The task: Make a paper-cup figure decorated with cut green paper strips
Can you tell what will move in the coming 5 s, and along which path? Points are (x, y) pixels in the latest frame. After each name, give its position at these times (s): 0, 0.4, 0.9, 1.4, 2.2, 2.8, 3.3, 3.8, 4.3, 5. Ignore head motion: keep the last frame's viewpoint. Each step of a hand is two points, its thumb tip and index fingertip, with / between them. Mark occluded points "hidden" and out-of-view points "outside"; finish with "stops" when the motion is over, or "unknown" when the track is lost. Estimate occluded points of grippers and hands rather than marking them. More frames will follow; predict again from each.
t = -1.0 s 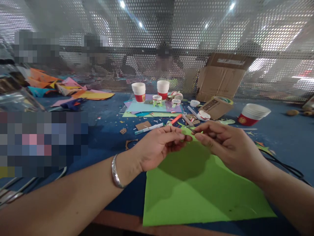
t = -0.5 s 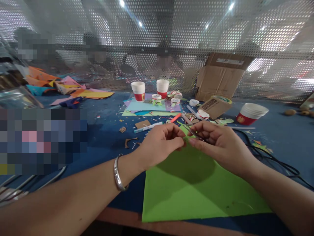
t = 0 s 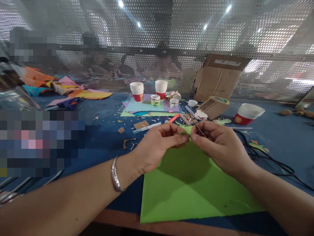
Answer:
small thread snips: (199, 130) (196, 130) (195, 134) (195, 134) (196, 138) (196, 139) stops
long fringed green paper strip: (189, 136) (186, 135) (186, 139) (186, 138) (178, 130) stops
left hand: (192, 137)/(184, 135) (190, 140)/(184, 138) (188, 146)/(184, 141) (189, 147)/(185, 142) (180, 132)/(177, 132) (182, 132)/(178, 131) stops
right hand: (190, 136)/(193, 139) (188, 137)/(190, 138) (189, 140)/(189, 141) (189, 141)/(189, 142) (191, 129)/(188, 147) (190, 131)/(189, 150) (190, 130)/(190, 150) (193, 129)/(191, 152) (192, 130)/(190, 153) (190, 131)/(190, 151)

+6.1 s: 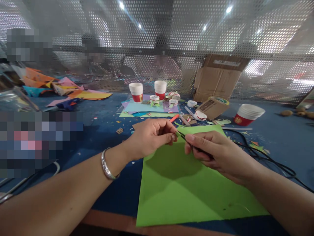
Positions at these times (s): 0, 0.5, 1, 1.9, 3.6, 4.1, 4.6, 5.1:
large green paper sheet: (193, 180) (193, 180) (193, 180) (193, 180) (189, 175) (195, 113) (171, 95) (94, 77)
small thread snips: (193, 144) (193, 138) (193, 140) (192, 137) (216, 127) (242, 103) (199, 54) (117, 33)
long fringed green paper strip: (177, 134) (177, 132) (179, 137) (180, 134) (163, 121) (163, 123) (187, 150) hidden
left hand: (184, 139)/(177, 136) (181, 136)/(176, 133) (182, 141)/(178, 139) (182, 141)/(178, 140) (164, 120)/(162, 119) (166, 122)/(164, 121) (182, 152)/(186, 150) (182, 155)/(187, 155)
right hand: (184, 134)/(187, 153) (183, 139)/(196, 151) (183, 142)/(193, 153) (187, 137)/(202, 151) (204, 131)/(212, 134) (226, 104)/(229, 108) (187, 64)/(189, 65) (113, 44)/(114, 45)

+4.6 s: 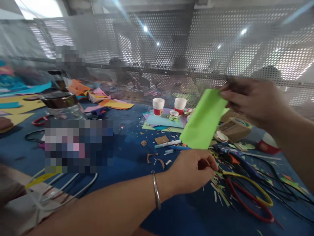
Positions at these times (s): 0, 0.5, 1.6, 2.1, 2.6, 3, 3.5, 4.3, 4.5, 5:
large green paper sheet: (205, 120) (136, 96) (150, 121) stops
small thread snips: (231, 85) (158, 63) (234, 147) (233, 160) (231, 174) (230, 186) (227, 184) (232, 184) (228, 183) (224, 183)
long fringed green paper strip: (217, 174) hidden (201, 150) (208, 176) (208, 181) (207, 212) stops
left hand: (212, 175)/(216, 174) (213, 178)/(218, 179) (203, 153)/(200, 150) (213, 182)/(208, 178) (211, 185)/(206, 182) (205, 186)/(197, 188) (195, 172)/(190, 173) (189, 169)/(194, 170) (191, 155)/(200, 153) (202, 164)/(196, 167)
right hand: (218, 93)/(218, 92) (153, 71)/(153, 71) (224, 148)/(226, 150) unknown

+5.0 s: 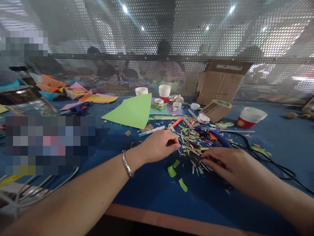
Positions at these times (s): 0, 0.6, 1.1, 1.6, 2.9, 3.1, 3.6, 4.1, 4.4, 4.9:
small paper-cup figure with grid pattern: (177, 106) (177, 106) (175, 106) (177, 125) (180, 131) (176, 126) (173, 123) (172, 125) (173, 128) (173, 129)
blue hot glue gun: (214, 135) (214, 135) (214, 135) (214, 135) (214, 135) (214, 135) (220, 137) (227, 123) (235, 110) (226, 116)
left hand: (181, 145)/(176, 149) (179, 130)/(170, 139) (175, 127)/(169, 136) (176, 124)/(172, 121) (182, 131)/(181, 126) (178, 126)/(177, 123) (175, 123)/(174, 120) (170, 125)/(174, 123) (174, 123)/(175, 126) (172, 123)/(173, 123)
right hand: (204, 157)/(201, 161) (185, 108)/(186, 107) (178, 110)/(178, 106) (189, 129)/(184, 132) (230, 119)/(232, 123) (233, 125)/(236, 129) (213, 134)/(223, 139) unknown

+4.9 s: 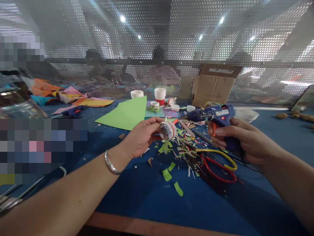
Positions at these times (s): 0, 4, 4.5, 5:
small paper-cup figure with grid pattern: (168, 130) (166, 128) (163, 123) (168, 129)
blue hot glue gun: (218, 116) hidden (212, 122) (210, 127)
left hand: (166, 125)/(167, 125) (167, 123)/(168, 127) (162, 119)/(164, 123) (168, 125)/(167, 128)

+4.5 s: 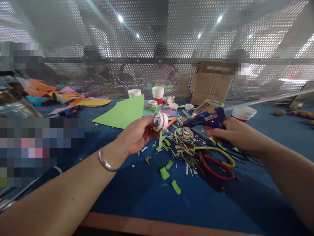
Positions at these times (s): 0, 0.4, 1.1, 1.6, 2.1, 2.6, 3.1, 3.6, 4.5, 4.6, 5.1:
long fringed green paper strip: (176, 187) (176, 187) (176, 187) (176, 187) (176, 187) (176, 187) (176, 187) (176, 187) (176, 187) (178, 189) (180, 169)
short green paper strip: (169, 165) (169, 165) (169, 166) (172, 173) (175, 164) (180, 146) (179, 144) (180, 144) hidden hidden hidden
small paper-cup figure with grid pattern: (160, 122) (165, 128) (165, 126) (165, 127) (165, 129) (170, 135) (172, 138) (172, 139) (165, 126) (165, 127) (167, 131)
blue hot glue gun: (210, 119) (208, 125) (203, 137) stops
left hand: (159, 118)/(161, 122) (165, 124)/(164, 127) (164, 123)/(165, 127) (164, 124)/(165, 127) (165, 126)/(164, 130) (169, 133)/(171, 134) (172, 135)/(173, 137) (173, 135)/(174, 137) (164, 125)/(164, 127) (164, 125)/(164, 127) (166, 128)/(167, 132)

